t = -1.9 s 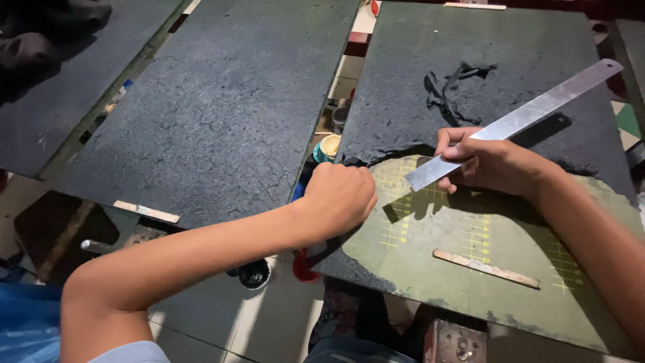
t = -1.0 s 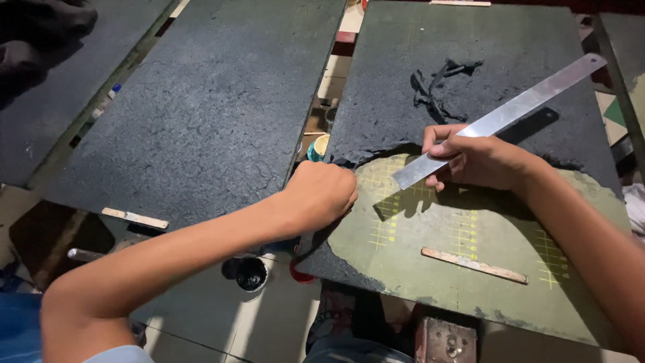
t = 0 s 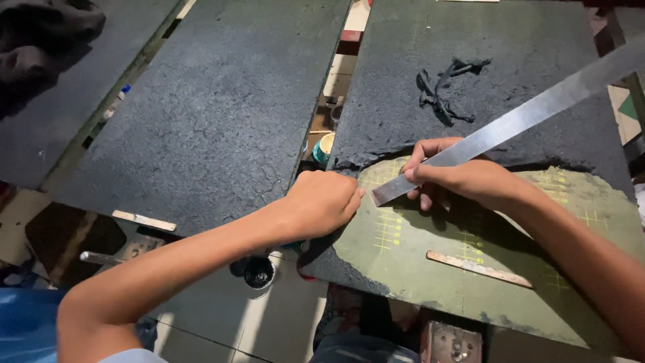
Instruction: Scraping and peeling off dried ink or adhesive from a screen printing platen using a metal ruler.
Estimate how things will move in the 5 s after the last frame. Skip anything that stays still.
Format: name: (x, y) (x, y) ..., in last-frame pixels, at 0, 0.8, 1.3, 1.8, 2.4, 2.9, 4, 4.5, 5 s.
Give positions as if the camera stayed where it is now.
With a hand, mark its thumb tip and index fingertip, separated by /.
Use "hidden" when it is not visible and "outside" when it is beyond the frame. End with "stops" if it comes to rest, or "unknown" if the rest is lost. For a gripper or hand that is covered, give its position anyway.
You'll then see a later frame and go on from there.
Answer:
long metal ruler: (514, 123) (477, 106) (441, 109) (447, 111) (471, 110) (474, 100) (495, 105) (492, 104) (488, 104)
left hand: (359, 186)/(335, 204) (363, 151)/(327, 172) (356, 189)/(339, 196) (355, 186)/(335, 198) (353, 183)/(335, 199) (354, 179)/(338, 198) (352, 139)/(349, 122) (410, 68)/(404, 74) (429, 95)/(438, 53)
right hand: (408, 178)/(411, 181) (382, 170)/(399, 187) (386, 186)/(389, 191) (381, 183)/(387, 187) (392, 164)/(393, 167) (388, 165)/(387, 170) (407, 146)/(408, 151) (404, 181)/(413, 185) (403, 179)/(412, 184)

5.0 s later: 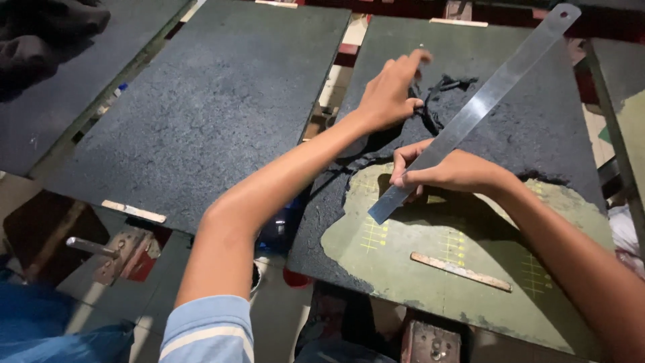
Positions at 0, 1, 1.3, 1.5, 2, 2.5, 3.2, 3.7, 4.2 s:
long metal ruler: (472, 114) (475, 115) (475, 116) (469, 121) (482, 120) (515, 106) (489, 265) (474, 235) (484, 231)
left hand: (420, 105)/(429, 66) (353, 107)/(387, 57) (372, 165)/(322, 166) (371, 191)/(328, 185) (353, 169)/(330, 179) (380, 162)/(370, 154) (388, 156)/(378, 144) (376, 154)/(373, 142) (387, 149)/(369, 143)
right hand: (392, 181)/(400, 187) (393, 179)/(399, 185) (396, 183)/(400, 187) (400, 185)/(405, 187) (394, 175)/(393, 179) (441, 132)/(440, 128) (418, 200)/(411, 199) (399, 199)/(389, 182) (426, 191)/(403, 181)

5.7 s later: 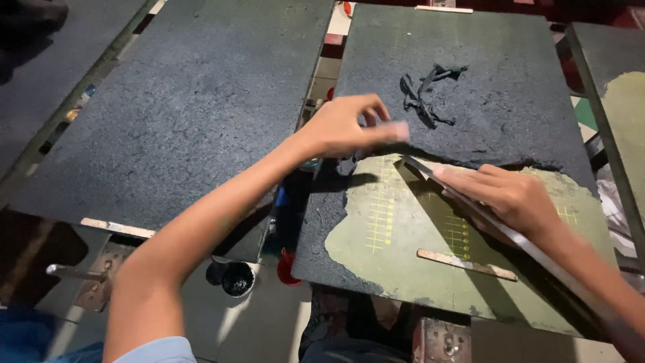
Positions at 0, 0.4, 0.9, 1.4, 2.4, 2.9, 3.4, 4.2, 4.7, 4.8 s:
long metal ruler: (509, 234) (521, 246) (505, 236) (501, 243) (531, 259) (630, 256) (642, 173) outside outside (618, 257)
left hand: (404, 130)/(387, 128) (399, 152)/(389, 140) (406, 143)/(395, 136) (408, 140)/(395, 136) (408, 139)/(391, 135) (416, 116)/(378, 129) (480, 186)/(464, 143) (529, 135)/(473, 136) (462, 163)/(447, 140) (460, 157)/(452, 142)
right hand: (460, 190)/(442, 175) (468, 197)/(444, 182) (460, 188)/(441, 172) (463, 179)/(434, 168) (492, 193)/(461, 174) (560, 193)/(537, 169) (575, 161)/(560, 154) (580, 182)/(569, 167) (536, 203)/(516, 191) (516, 201)/(496, 192)

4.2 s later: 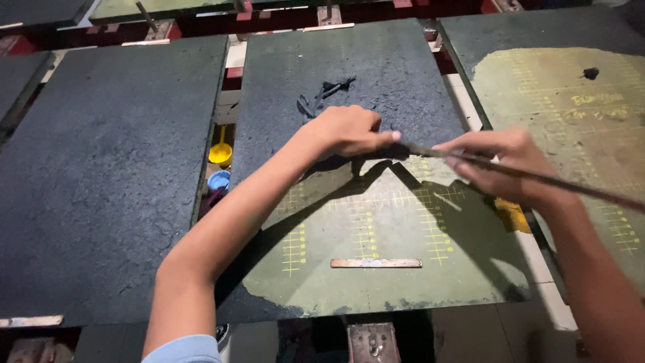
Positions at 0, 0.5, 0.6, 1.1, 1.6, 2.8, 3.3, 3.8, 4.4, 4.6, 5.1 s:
long metal ruler: (524, 175) (496, 223) (481, 228) (451, 208) (442, 197) (449, 202) (446, 211) (469, 178) (459, 198) (470, 186) (460, 204)
left hand: (402, 133)/(365, 142) (360, 169)/(346, 149) (356, 164)/(351, 151) (352, 154)/(340, 152) (350, 147)/(336, 148) (350, 140)/(345, 145) (352, 144)/(341, 147) stops
right hand: (451, 165)/(439, 155) (412, 195)/(393, 189) (400, 196)/(380, 192) (379, 183)/(354, 179) (386, 183)/(363, 170) (380, 185)/(358, 172) (386, 188)/(351, 173) (435, 170)/(395, 155) (401, 186)/(374, 169) (412, 175)/(385, 161) (390, 177)/(364, 168)

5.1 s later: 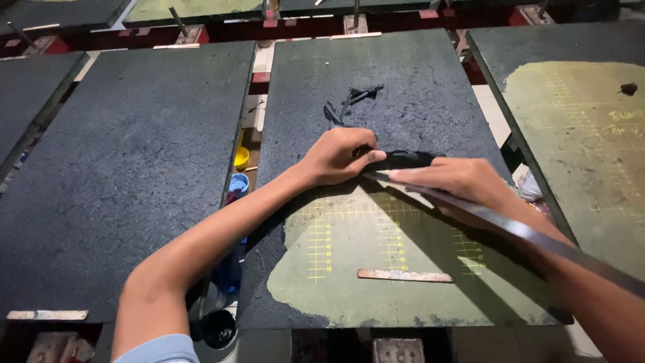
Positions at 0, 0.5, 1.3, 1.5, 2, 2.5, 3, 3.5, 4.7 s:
long metal ruler: (499, 221) (496, 220) (499, 207) (494, 213) (480, 222) (477, 228) (470, 223) (496, 208) (515, 192)
left hand: (382, 155)/(369, 156) (381, 151)/(372, 156) (371, 129)/(365, 159) (380, 167)/(368, 158) (355, 177)/(367, 152) (363, 163)/(356, 165) (363, 158)/(352, 162) (359, 157)/(347, 162) (361, 156)/(342, 156)
right hand: (422, 189)/(395, 179) (414, 197)/(390, 181) (448, 190)/(406, 178) (431, 195)/(402, 183) (418, 225)/(392, 186) (407, 201)/(383, 192) (410, 193)/(388, 182) (424, 185)/(398, 168) (478, 188)/(421, 171)

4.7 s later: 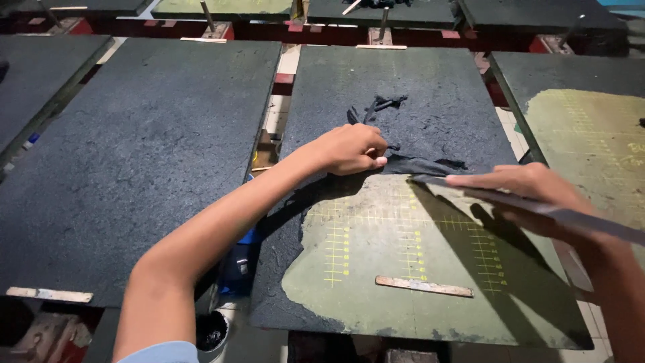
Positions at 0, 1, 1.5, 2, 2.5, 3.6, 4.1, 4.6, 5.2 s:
long metal ruler: (544, 210) outside outside outside outside (542, 325) (525, 309) (550, 331) (585, 328)
left hand: (385, 162)/(365, 160) (453, 195)/(440, 172) (499, 196)/(489, 175) (495, 179)/(481, 168) (510, 196)/(495, 172) (506, 177)/(498, 164) (527, 158)/(504, 150) (521, 151)/(484, 155) (520, 152)/(483, 162)
right hand: (504, 204)/(448, 181) (570, 169)/(578, 171) (578, 161)/(606, 183) (549, 190)/(537, 188) (540, 228)/(524, 213) (526, 215)/(523, 210) (525, 221)/(517, 216) (529, 233)/(520, 223) (546, 223)/(539, 219)

